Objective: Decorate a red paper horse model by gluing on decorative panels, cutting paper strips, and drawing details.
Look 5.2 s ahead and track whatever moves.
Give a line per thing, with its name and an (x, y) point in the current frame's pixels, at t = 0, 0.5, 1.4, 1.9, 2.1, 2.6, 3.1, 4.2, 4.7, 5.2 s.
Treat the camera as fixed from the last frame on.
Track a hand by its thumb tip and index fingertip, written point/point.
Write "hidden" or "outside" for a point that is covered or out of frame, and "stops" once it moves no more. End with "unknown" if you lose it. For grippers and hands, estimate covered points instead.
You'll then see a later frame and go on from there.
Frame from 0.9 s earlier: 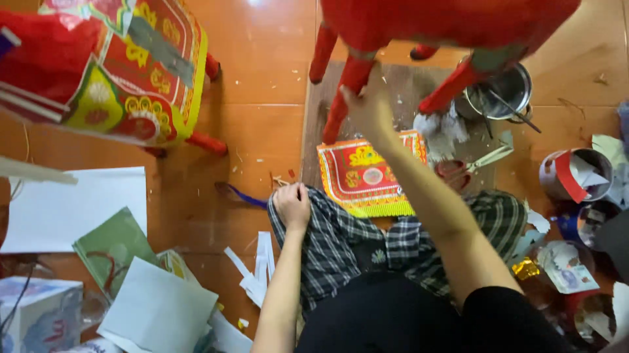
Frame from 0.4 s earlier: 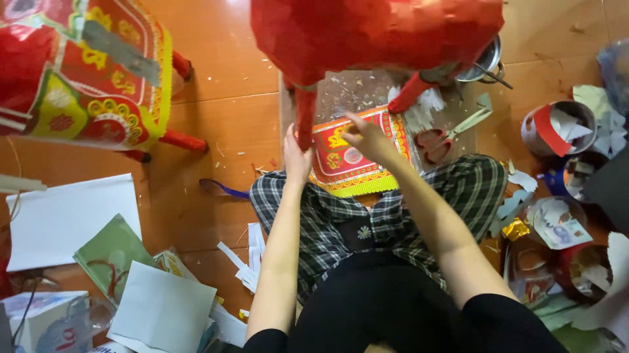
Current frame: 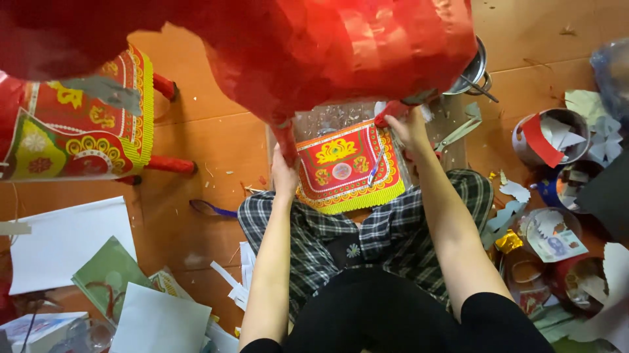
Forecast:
plain red paper horse: (329, 54) (334, 65) (348, 37) (347, 38) (346, 28) (340, 25) (339, 25) (349, 24) (355, 30) (345, 29)
wooden glue brush: hidden (465, 95) (468, 76) (499, 56) (498, 14) (214, 31) (208, 5) (479, 100) (297, 115) (459, 82)
small metal craft knife: (374, 169) (374, 172) (423, 164) stops
left hand: (302, 157)/(282, 139) (301, 156)/(273, 136) (300, 175)/(288, 161) (305, 139)/(291, 130) (302, 140)/(292, 129) (301, 134)/(287, 130) (302, 135)/(288, 128) (308, 129)/(291, 115) (292, 121)/(296, 113) (306, 132)/(289, 117)
right hand: (379, 118)/(392, 101) (377, 157)/(382, 155) (449, 90)/(461, 88) (491, 107)/(487, 96) (494, 96)/(481, 79) (318, 102)/(303, 76) (313, 89)/(297, 64) (456, 120)/(461, 115) (303, 148)/(304, 136) (438, 129)/(430, 121)

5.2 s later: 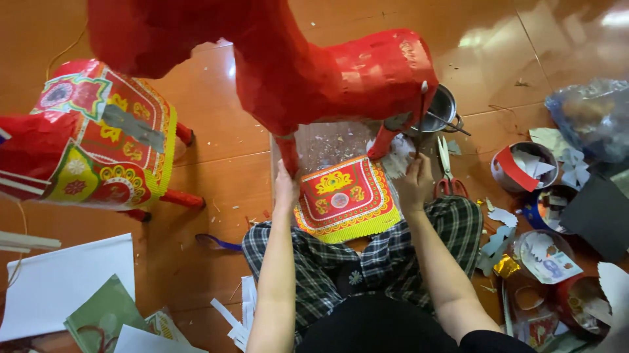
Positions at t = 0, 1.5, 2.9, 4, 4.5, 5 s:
plain red paper horse: (329, 83) (332, 123) stops
wooden glue brush: (421, 122) (388, 193) (364, 210) hidden (416, 143) (416, 143)
white paper strip: hidden hidden hidden outside (184, 338) (209, 335)
left hand: (302, 170)/(288, 159) (335, 240)/(313, 211) (330, 239)/(306, 208) (198, 315)/(201, 319) (183, 333)/(178, 338) (193, 299)/(189, 304)
right hand: (412, 161)/(404, 154) (414, 201)/(407, 196) (383, 202)/(379, 202) (400, 138)/(393, 136) (399, 194)/(397, 190) (409, 203)/(410, 197)

